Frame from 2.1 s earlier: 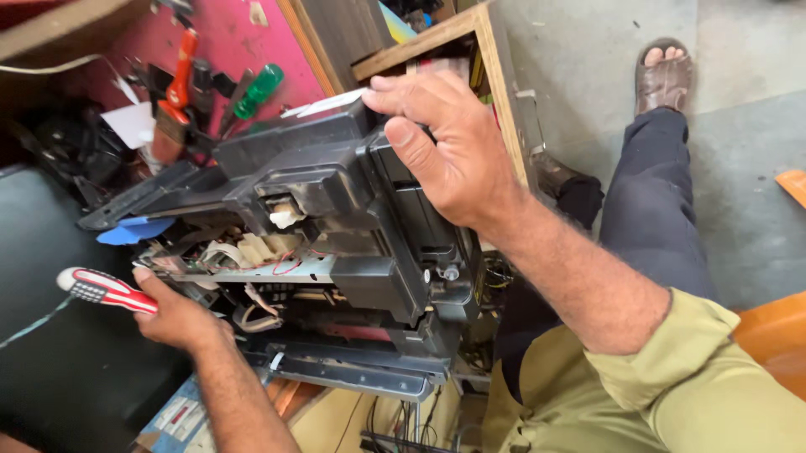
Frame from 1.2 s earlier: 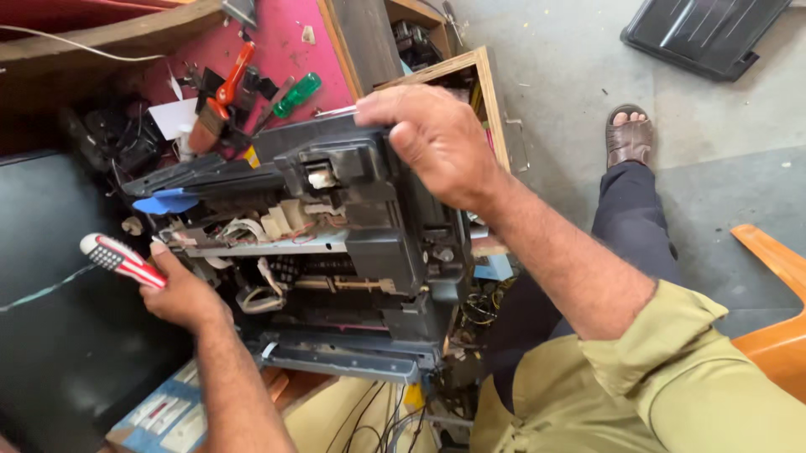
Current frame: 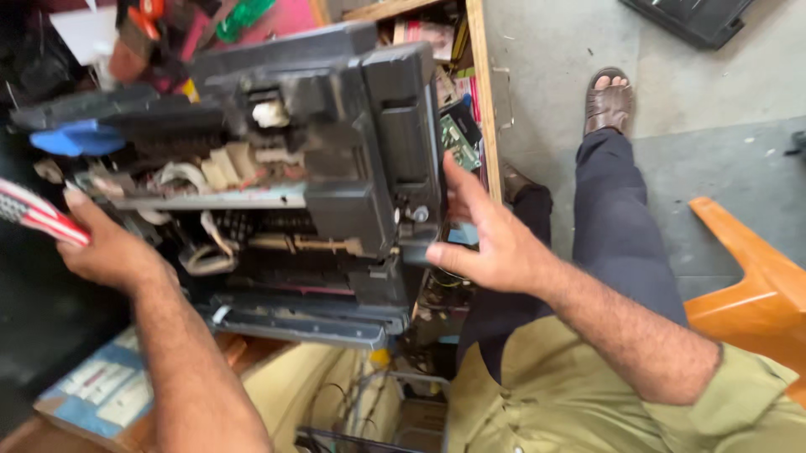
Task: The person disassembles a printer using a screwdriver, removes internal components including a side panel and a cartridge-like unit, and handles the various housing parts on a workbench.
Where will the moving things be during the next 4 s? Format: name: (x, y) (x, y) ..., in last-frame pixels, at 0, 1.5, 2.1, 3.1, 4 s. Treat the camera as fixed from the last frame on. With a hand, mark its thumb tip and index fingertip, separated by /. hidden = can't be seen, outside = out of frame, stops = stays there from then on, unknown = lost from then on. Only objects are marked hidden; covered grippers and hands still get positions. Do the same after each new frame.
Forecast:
black partly disassembled printer: (258, 195) (271, 196) (277, 199) (267, 202) (257, 201)
screwdriver with stars-and-stripes handle: (44, 216) hidden hidden (58, 246) (3, 234)
left hand: (73, 191)/(89, 199) (94, 204)/(107, 195) (97, 209)/(109, 200) (57, 215)/(68, 218) (43, 215)/(68, 226)
right hand: (435, 250)/(450, 153) (446, 260)/(452, 158) (441, 256)/(406, 186) (437, 262)/(416, 206) (434, 268)/(410, 108)

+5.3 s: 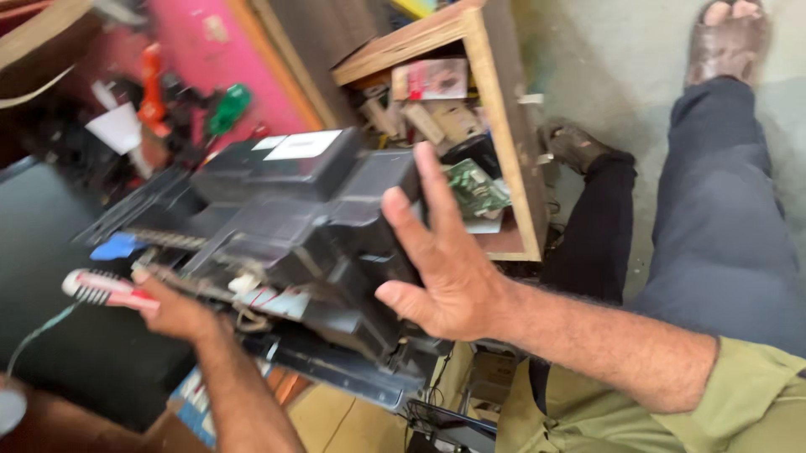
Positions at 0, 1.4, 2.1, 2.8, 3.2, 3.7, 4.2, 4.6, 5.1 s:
black partly disassembled printer: (277, 258) (263, 254) (273, 256) (268, 251) (266, 251) (269, 249) (293, 247) stops
screwdriver with stars-and-stripes handle: (111, 291) (50, 283) (65, 292) (56, 286) (42, 285) (93, 300) (80, 292) (86, 301) (99, 394)
left hand: (140, 269)/(157, 265) (119, 311)/(136, 284) (131, 289)/(151, 259) (127, 306)/(145, 282) (123, 314)/(142, 281) (141, 274)/(153, 265) (113, 268)/(136, 266) (106, 288)/(148, 288) (121, 377)/(138, 375)
right hand: (378, 287)/(385, 188) (405, 282)/(368, 186) (389, 274)/(372, 217) (393, 269)/(377, 232) (390, 272)/(377, 227) (416, 246)/(372, 210) (507, 190)/(430, 171) (510, 252)/(455, 189) (486, 258)/(452, 184)

